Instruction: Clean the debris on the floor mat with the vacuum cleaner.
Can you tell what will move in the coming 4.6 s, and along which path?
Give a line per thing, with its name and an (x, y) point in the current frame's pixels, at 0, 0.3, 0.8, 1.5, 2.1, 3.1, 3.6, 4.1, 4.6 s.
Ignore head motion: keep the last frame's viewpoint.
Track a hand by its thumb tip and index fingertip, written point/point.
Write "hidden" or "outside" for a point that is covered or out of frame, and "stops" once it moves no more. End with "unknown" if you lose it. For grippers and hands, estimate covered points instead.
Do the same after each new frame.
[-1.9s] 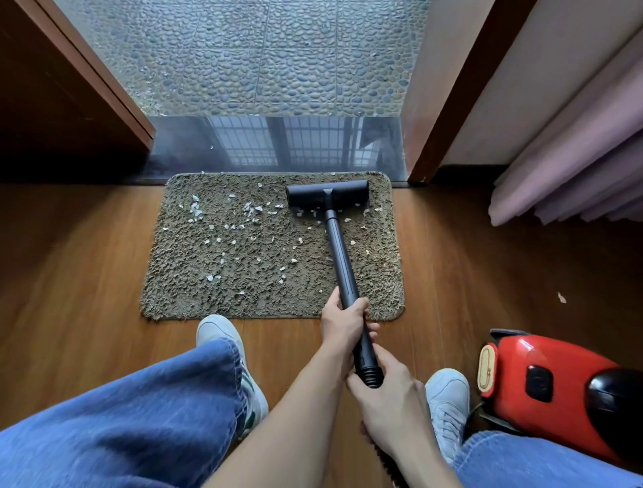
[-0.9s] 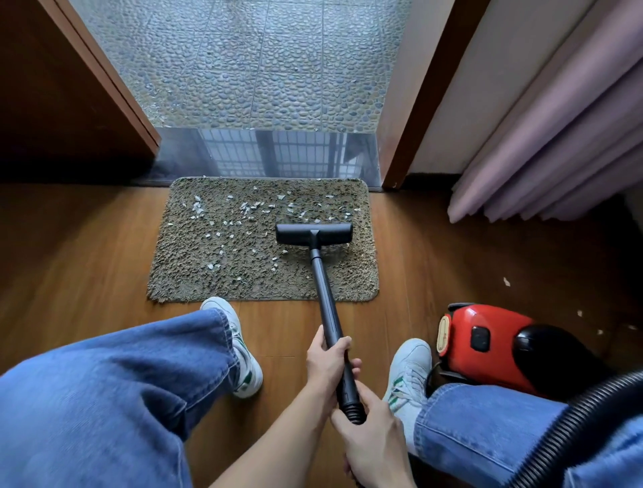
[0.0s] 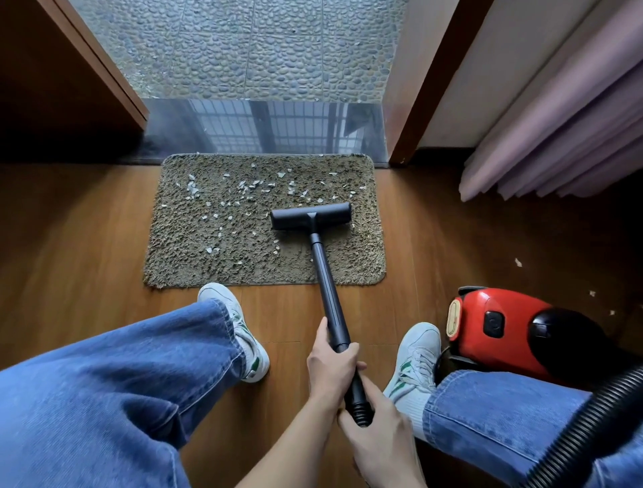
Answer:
black vacuum wand with floor nozzle: (328, 287) (325, 271) (322, 252) (337, 289) (332, 261) (342, 285) (336, 237) (330, 241) (312, 301)
left hand: (354, 346)/(329, 315) (348, 332)/(323, 302) (344, 302)/(319, 275) (371, 332)/(354, 296) (355, 306)/(356, 288) (365, 338)/(369, 317) (355, 280)/(359, 262) (349, 285)/(353, 267) (345, 348)/(346, 326)
right hand: (339, 411)/(351, 359) (330, 388)/(346, 340) (327, 346)/(333, 313) (343, 407)/(357, 358) (334, 368)/(347, 334) (345, 403)/(357, 359) (335, 326)/(355, 282) (332, 331)/(351, 289) (328, 421)/(347, 357)

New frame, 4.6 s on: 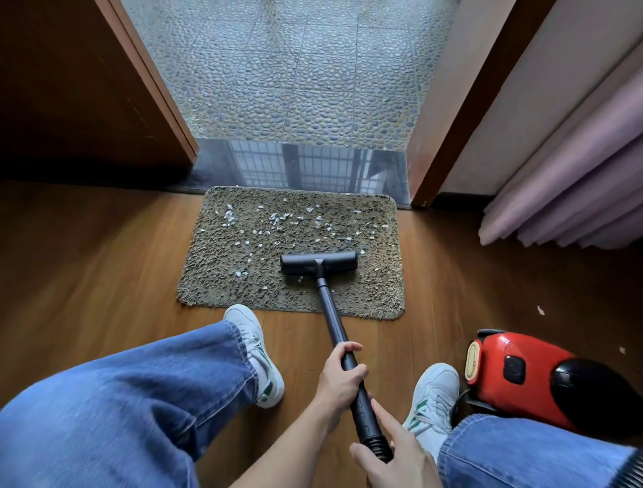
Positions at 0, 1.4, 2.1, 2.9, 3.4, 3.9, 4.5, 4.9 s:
black vacuum wand with floor nozzle: (336, 326) (310, 355) (305, 311) (279, 241) (282, 281) (272, 292) (261, 266) (271, 302)
left hand: (364, 376)/(366, 354) (353, 400)/(353, 378) (335, 344)/(309, 318) (305, 265)/(298, 258) (310, 315)/(288, 295) (301, 326)/(286, 311) (289, 295)/(280, 284) (301, 333)/(291, 321)
right hand: (347, 443)/(367, 383) (341, 483)/(352, 413) (323, 404)/(324, 362) (293, 297)/(296, 271) (298, 363)/(304, 321) (292, 377)/(296, 332) (278, 332)/(279, 300) (295, 385)/(298, 340)

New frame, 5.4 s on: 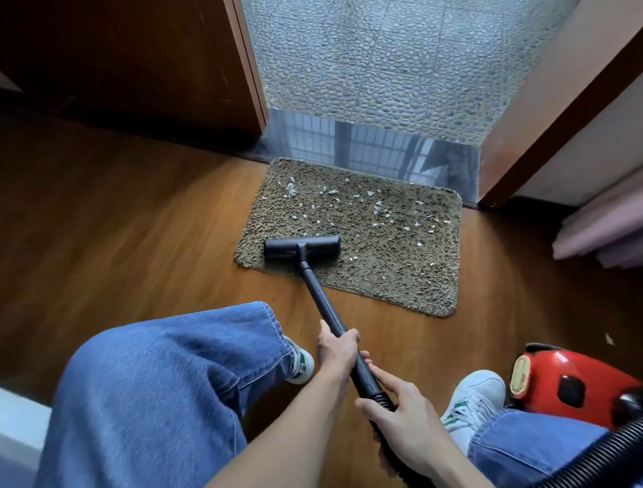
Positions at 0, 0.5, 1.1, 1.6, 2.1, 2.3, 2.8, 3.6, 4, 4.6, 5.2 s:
black vacuum wand with floor nozzle: (325, 306) (313, 287) (313, 296) (320, 294) (336, 338) (334, 328) (333, 328) (308, 282) (323, 310) (315, 265) (317, 278)
left hand: (354, 344)/(330, 323) (343, 321)/(315, 302) (344, 333)/(313, 311) (353, 328)/(319, 308) (374, 380)/(337, 353) (367, 370)/(333, 344) (367, 369)/(333, 343) (337, 314)/(308, 296) (360, 355)/(328, 334) (341, 296)/(318, 280) (344, 316)/(316, 298)
right hand: (355, 401)/(355, 350) (343, 365)/(336, 341) (345, 383)/(336, 354) (358, 381)/(349, 346) (375, 463)/(378, 403) (369, 440)/(373, 388) (373, 441)/(374, 390) (338, 360)/(332, 327) (358, 427)/(361, 369) (338, 336)/(334, 301) (342, 363)/(342, 320)

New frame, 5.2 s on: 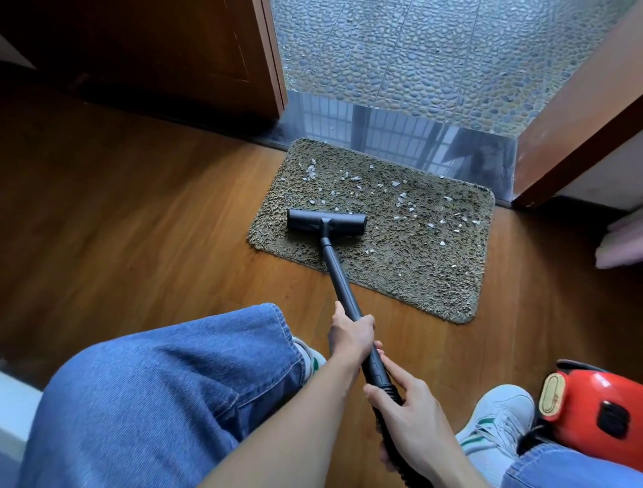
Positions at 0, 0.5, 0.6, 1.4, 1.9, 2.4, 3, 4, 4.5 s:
black vacuum wand with floor nozzle: (341, 284) (333, 246) (331, 239) (333, 253) (324, 206) (325, 191) (346, 226) (470, 331) (484, 295)
left hand: (367, 326)/(337, 302) (358, 276)/(346, 266) (355, 268)/(345, 258) (359, 286)/(343, 274) (346, 234)/(333, 224) (344, 214)/(335, 207) (361, 260)/(352, 249) (477, 385)/(446, 342) (487, 345)/(461, 307)
right hand: (369, 387)/(370, 336) (357, 314)/(350, 289) (352, 303)/(346, 283) (360, 330)/(359, 293) (340, 258)/(336, 234) (338, 234)/(335, 216) (360, 290)/(353, 274) (474, 458)/(469, 432) (484, 394)/(481, 386)

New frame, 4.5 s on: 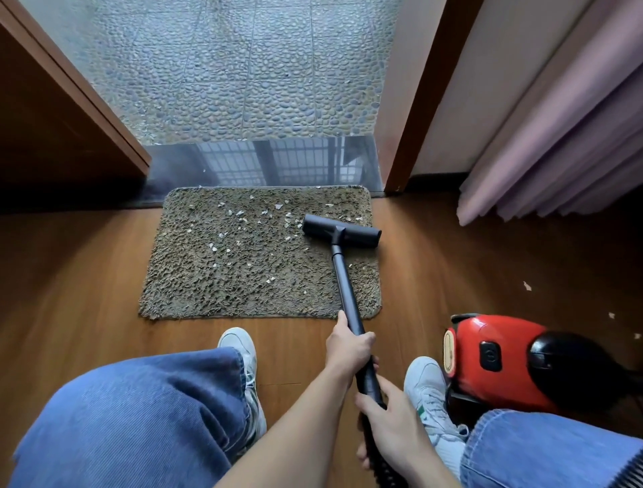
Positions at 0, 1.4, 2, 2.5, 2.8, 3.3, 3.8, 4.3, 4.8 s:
black vacuum wand with floor nozzle: (348, 297) (313, 332) (329, 277) (349, 262) (351, 264) (345, 310) (369, 283) (373, 249) (359, 276)
left hand: (368, 340)/(344, 311) (337, 374)/(319, 348) (345, 322)/(326, 295) (362, 296)/(353, 280) (365, 296)/(355, 284) (364, 352)/(353, 338) (388, 324)/(368, 302) (389, 281)/(378, 273) (380, 315)/(367, 301)
right hand: (358, 397)/(353, 391) (314, 456)/(315, 445) (326, 366)/(328, 360) (341, 335)/(343, 341) (344, 339)/(347, 343) (349, 422)/(350, 408) (379, 379)/(376, 370) (382, 326)/(384, 322) (370, 377)/(363, 353)

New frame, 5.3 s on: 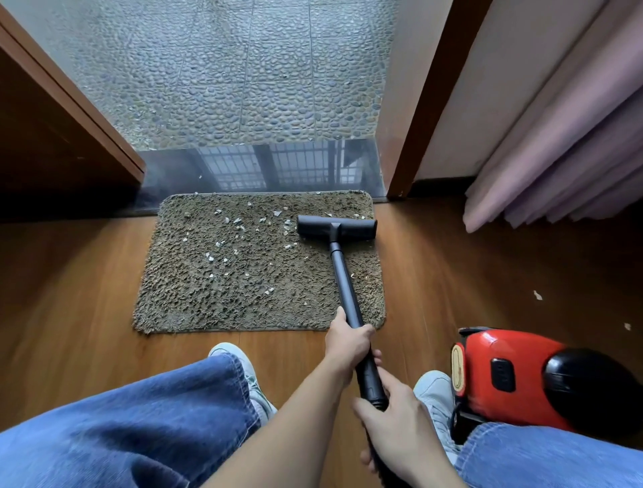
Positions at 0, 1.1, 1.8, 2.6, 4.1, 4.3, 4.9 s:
black vacuum wand with floor nozzle: (347, 292) (336, 288) (323, 227) (324, 278) (359, 276) (353, 302) (356, 273)
left hand: (369, 334)/(348, 307) (358, 328)/(351, 315) (344, 252)/(335, 246) (346, 311)/(336, 303) (373, 314)/(365, 306) (370, 345)/(363, 335) (370, 309)/(363, 301)
right hand: (357, 400)/(350, 373) (349, 391)/(340, 360) (329, 286)/(330, 286) (333, 372)/(330, 363) (359, 375)/(355, 363) (348, 421)/(347, 383) (353, 363)/(354, 358)

